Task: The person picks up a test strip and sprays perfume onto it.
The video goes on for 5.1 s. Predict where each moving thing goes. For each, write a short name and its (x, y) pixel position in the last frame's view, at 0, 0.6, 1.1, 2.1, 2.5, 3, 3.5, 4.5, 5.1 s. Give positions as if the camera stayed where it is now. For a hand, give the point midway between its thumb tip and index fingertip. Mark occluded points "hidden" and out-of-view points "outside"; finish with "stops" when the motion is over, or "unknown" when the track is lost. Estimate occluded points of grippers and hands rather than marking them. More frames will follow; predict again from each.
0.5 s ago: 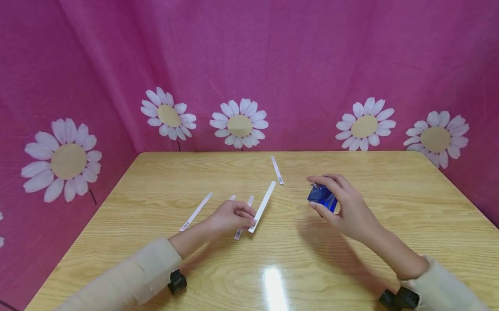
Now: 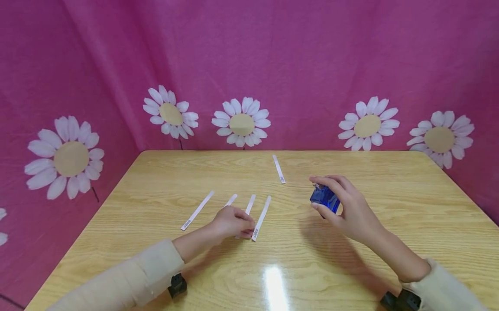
white paper test strip: (279, 169) (279, 169) (279, 169) (282, 170) (274, 173) (277, 179) (277, 182) (276, 195) (276, 196)
left hand: (257, 223) (263, 198) (277, 178) (276, 177) (269, 180) (271, 184) (271, 190) (268, 203) (268, 205)

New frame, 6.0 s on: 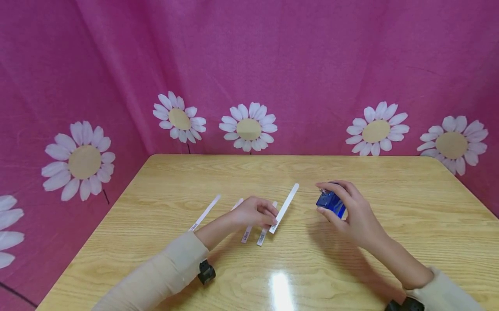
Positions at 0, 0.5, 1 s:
white paper test strip: (285, 208) (283, 214) (285, 220)
left hand: (279, 217) (280, 222) (283, 228)
right hand: (319, 196) (325, 195) (330, 198)

